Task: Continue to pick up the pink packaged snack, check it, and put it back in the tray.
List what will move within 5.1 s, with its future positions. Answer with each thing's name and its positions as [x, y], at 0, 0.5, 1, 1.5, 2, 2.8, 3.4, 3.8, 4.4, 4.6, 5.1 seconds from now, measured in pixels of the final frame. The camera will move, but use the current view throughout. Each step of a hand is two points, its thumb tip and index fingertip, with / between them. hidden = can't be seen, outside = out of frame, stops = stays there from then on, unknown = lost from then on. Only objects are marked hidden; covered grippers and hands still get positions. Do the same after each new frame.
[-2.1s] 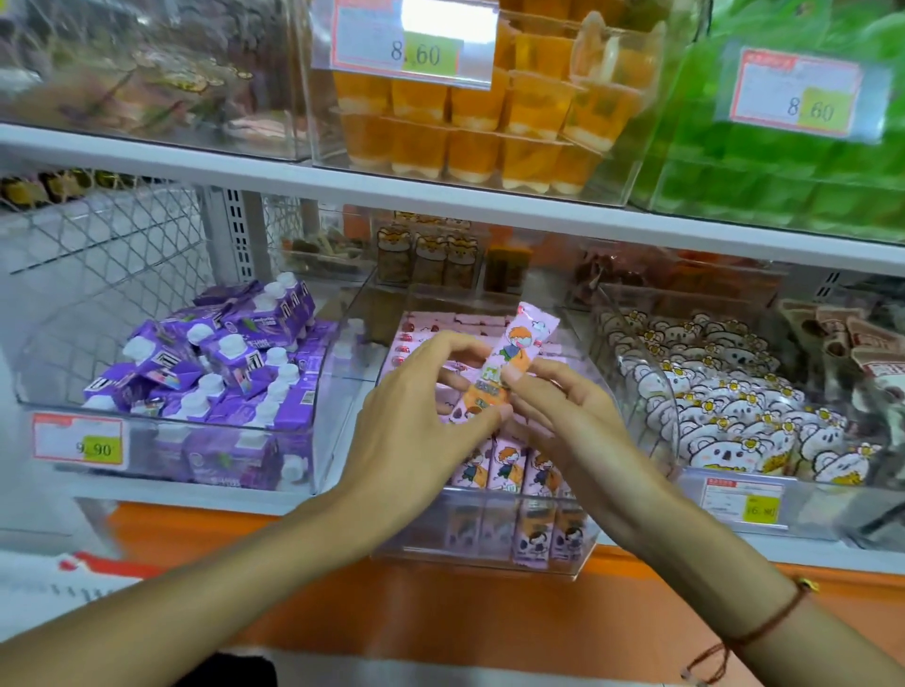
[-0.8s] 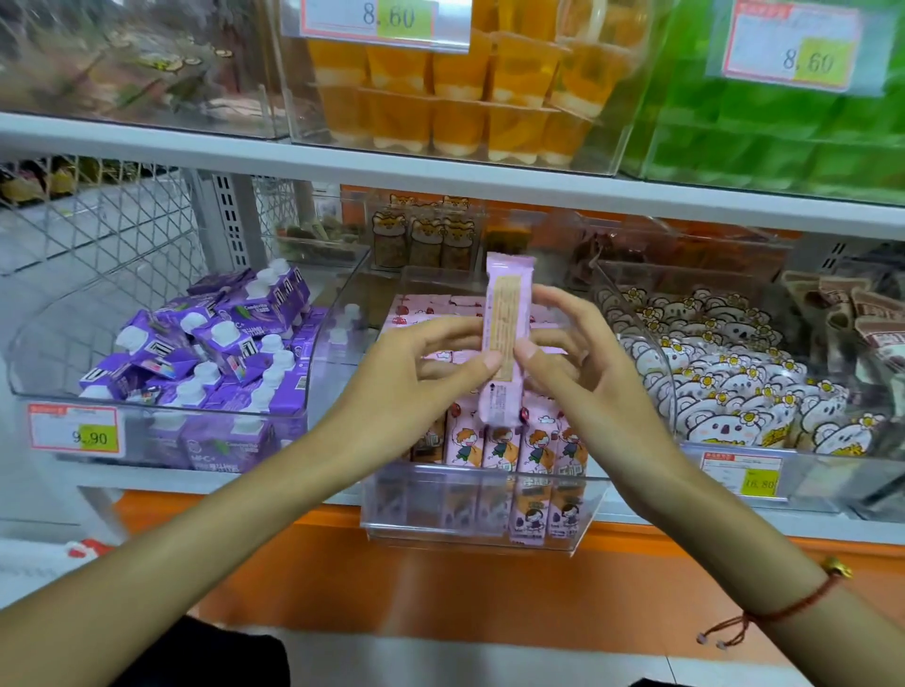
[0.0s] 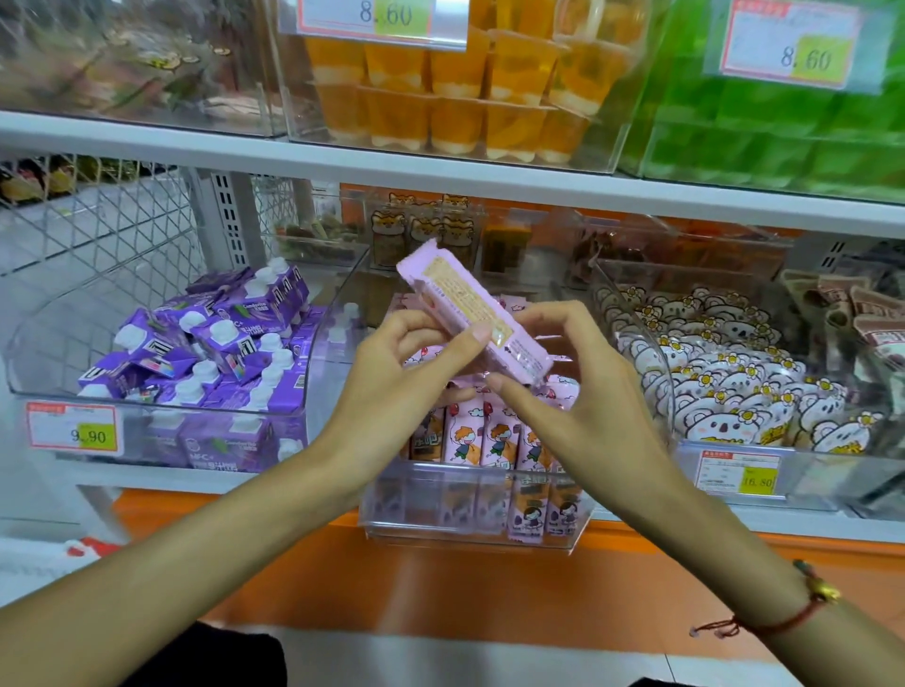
pink packaged snack bar: [475, 314] [504, 339] [660, 274] [552, 286] [518, 320] hidden hidden hidden hidden hidden hidden
pink packaged snack bar: hidden hidden hidden hidden hidden hidden [514, 295] [463, 346] [508, 364] [497, 348] [504, 354]
left hand: [483, 335]/[466, 313] [496, 338]/[468, 294] [505, 320]/[522, 307] [513, 352]/[525, 340] [506, 290]/[516, 269] [528, 348]/[523, 351] [493, 235]/[493, 237] [426, 280]/[432, 286] [496, 381]/[504, 353] [522, 398]/[487, 342] [529, 387]/[511, 329]
right hand: [488, 376]/[504, 325] [491, 379]/[503, 316] [620, 296]/[663, 282] [530, 303]/[568, 281] [515, 338]/[535, 327] [521, 413]/[515, 392] [521, 406]/[512, 383] [544, 338]/[517, 324] [523, 347]/[491, 356] [503, 351]/[499, 352] [524, 347]/[538, 331]

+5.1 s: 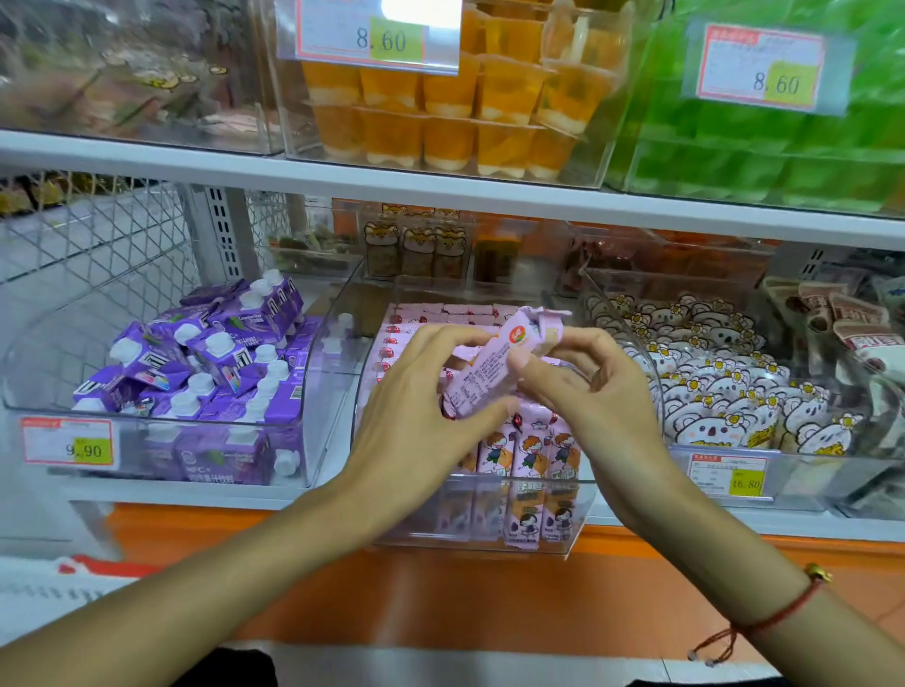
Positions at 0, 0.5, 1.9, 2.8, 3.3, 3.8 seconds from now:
pink packaged snack bar: [498, 363] [507, 384] [510, 342] [528, 323] [523, 348] hidden
left hand: [522, 394]/[504, 339] [509, 364]/[520, 378] [519, 347]/[499, 299] [517, 382]/[521, 360] [509, 386]/[516, 373] [515, 401]/[523, 378]
right hand: [517, 356]/[530, 340] [522, 351]/[521, 338] [514, 373]/[521, 304] [509, 326]/[524, 287] [510, 365]/[520, 326] [508, 346]/[506, 348]

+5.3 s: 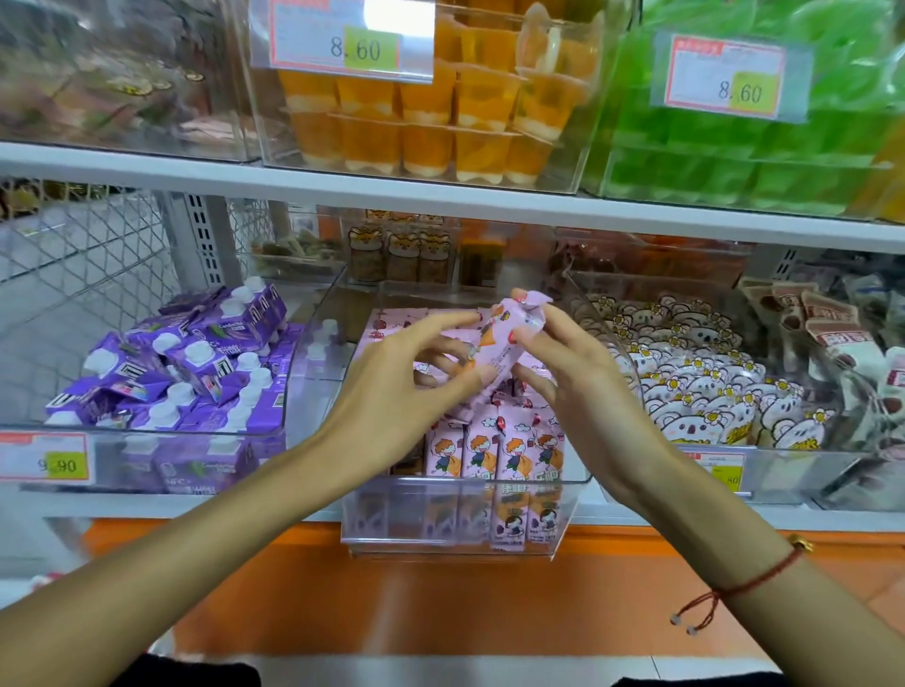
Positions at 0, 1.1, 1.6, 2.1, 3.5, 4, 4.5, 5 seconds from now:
pink packaged snack bar: [498, 347] [497, 370] [467, 323] [476, 335] [492, 360] hidden hidden hidden
left hand: [493, 370]/[490, 318] [493, 352]/[519, 343] [477, 330]/[449, 300] [439, 288]/[451, 320] [519, 380]/[508, 347] [517, 400]/[511, 400] [476, 281]/[482, 284] [440, 299]/[455, 291]
right hand: [508, 334]/[496, 299] [497, 348]/[523, 323] [470, 387]/[485, 324] [510, 338]/[506, 322] [511, 436]/[487, 400] [532, 435]/[519, 419] [527, 422]/[507, 408] [474, 363]/[474, 330]

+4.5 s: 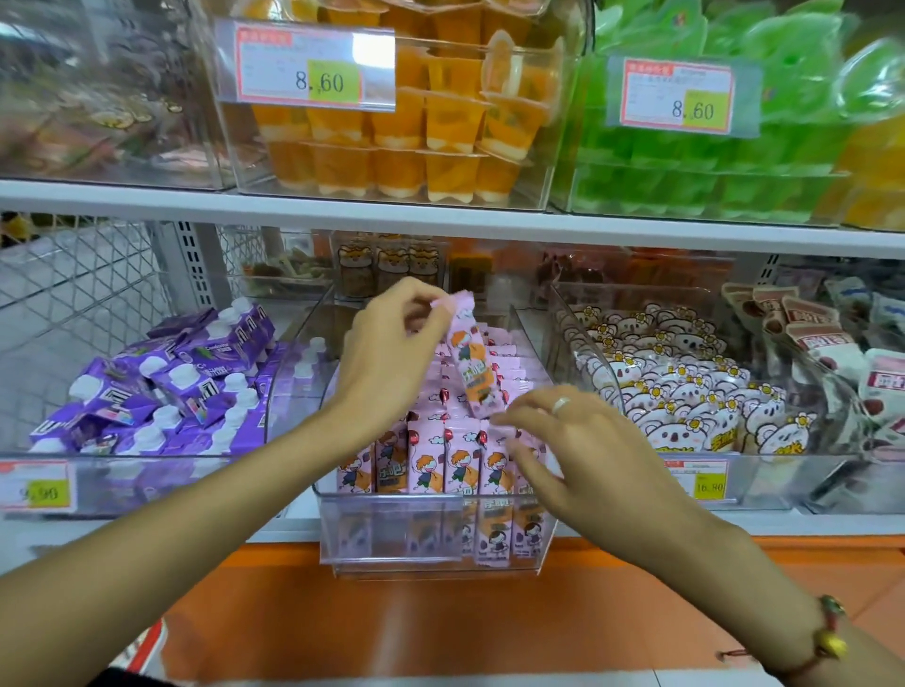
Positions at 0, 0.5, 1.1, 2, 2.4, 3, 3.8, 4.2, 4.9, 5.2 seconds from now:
pink packaged snack bar: [471, 356] [451, 365] [466, 360] [471, 392] [477, 369] [436, 333] [445, 330] [474, 388] hidden hidden
pink packaged snack bar: [495, 496] [495, 496] [495, 496] [495, 496] [495, 496] [495, 496] [495, 496] [495, 496] [495, 496] [496, 452]
left hand: [451, 297]/[457, 300] [410, 317]/[425, 308] [474, 405]/[455, 360] [474, 383]/[487, 394] [465, 388]/[473, 360] [441, 357]/[428, 331] [426, 344]/[414, 303] [491, 381]/[490, 332] [511, 424]/[498, 415] [499, 371]/[494, 371]
right hand: [504, 435]/[486, 422] [446, 378]/[446, 346] [469, 367]/[475, 347] [485, 351]/[489, 355] [499, 342]/[499, 303] [438, 424]/[475, 326] [535, 354]/[544, 327] [558, 406]/[546, 381] [551, 406]/[546, 383] [549, 373]/[542, 349]

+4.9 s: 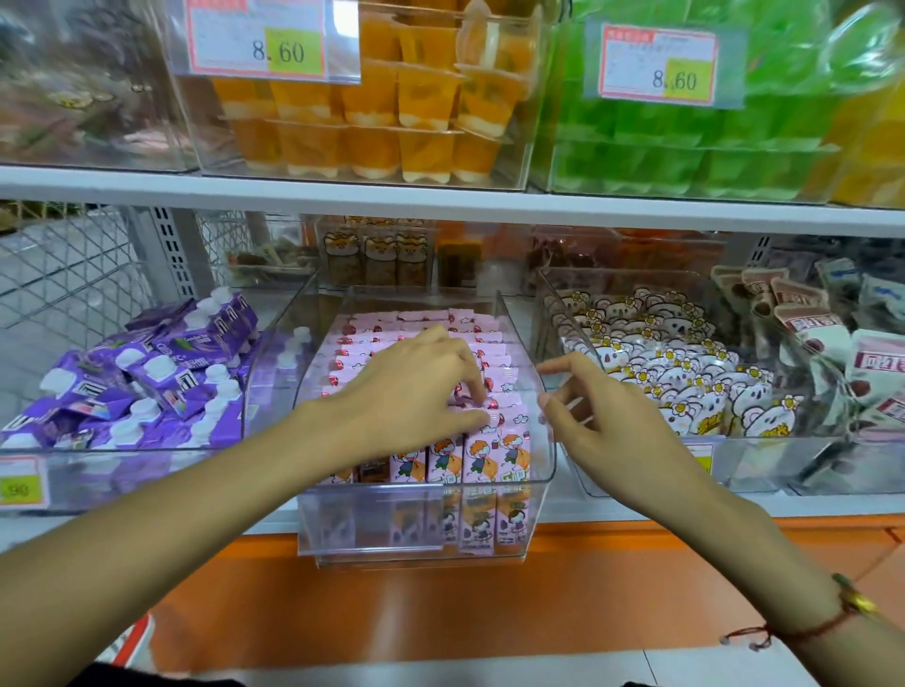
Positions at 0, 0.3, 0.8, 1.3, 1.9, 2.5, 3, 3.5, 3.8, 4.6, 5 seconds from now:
pink packaged snack bar: [479, 483] [476, 439] [473, 354] [468, 353] [466, 367] [461, 351] [465, 345] [444, 358] [477, 379] [472, 486] [474, 479]
left hand: [494, 411]/[482, 402] [479, 357]/[474, 357] [440, 366]/[438, 334] [464, 384]/[445, 340] [475, 384]/[462, 362] [449, 370]/[456, 330] [447, 357]/[461, 352] [431, 388]/[429, 327] [476, 408]/[475, 358] [480, 455]/[481, 407] [473, 317]/[484, 306]
right hand: [534, 392]/[529, 369] [531, 358]/[523, 333] [464, 342]/[453, 348] [480, 334]/[475, 320] [484, 336]/[473, 325] [474, 349]/[485, 319] [490, 340]/[490, 315] [478, 380]/[483, 325] [489, 341]/[490, 319] [530, 397]/[517, 363] [528, 397]/[520, 364]

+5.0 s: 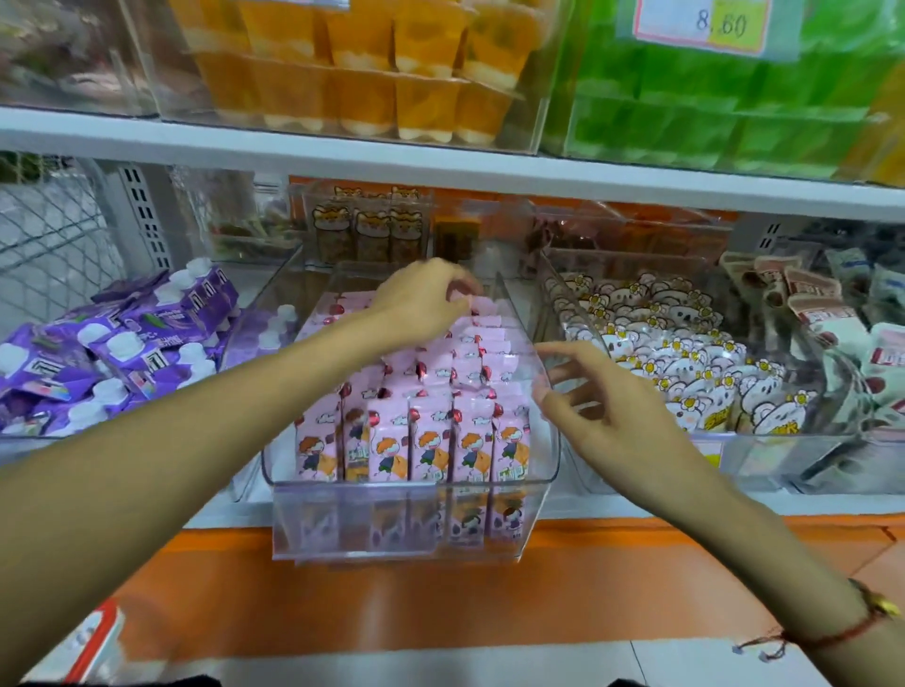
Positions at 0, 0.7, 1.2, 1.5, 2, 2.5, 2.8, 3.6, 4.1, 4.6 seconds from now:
pink packaged snack bar: hidden [480, 268] [429, 320] [458, 319] [470, 313] [439, 317] [454, 354] [466, 337] [431, 279] [463, 288]
left hand: [472, 298]/[484, 287] [471, 229]/[467, 233] [374, 270]/[387, 267] [401, 325]/[420, 295] [451, 346]/[461, 295] [440, 347]/[440, 295] [432, 317]/[455, 350] [436, 337]/[408, 266] [423, 298]/[398, 269] [474, 292]/[472, 265]
right hand: [531, 387]/[523, 351] [524, 371]/[530, 350] [426, 356]/[428, 293] [443, 329]/[457, 293] [473, 316]/[468, 281] [453, 339]/[455, 279] [470, 313]/[443, 312] [489, 349]/[453, 313] [533, 342]/[547, 300] [529, 369]/[520, 334]

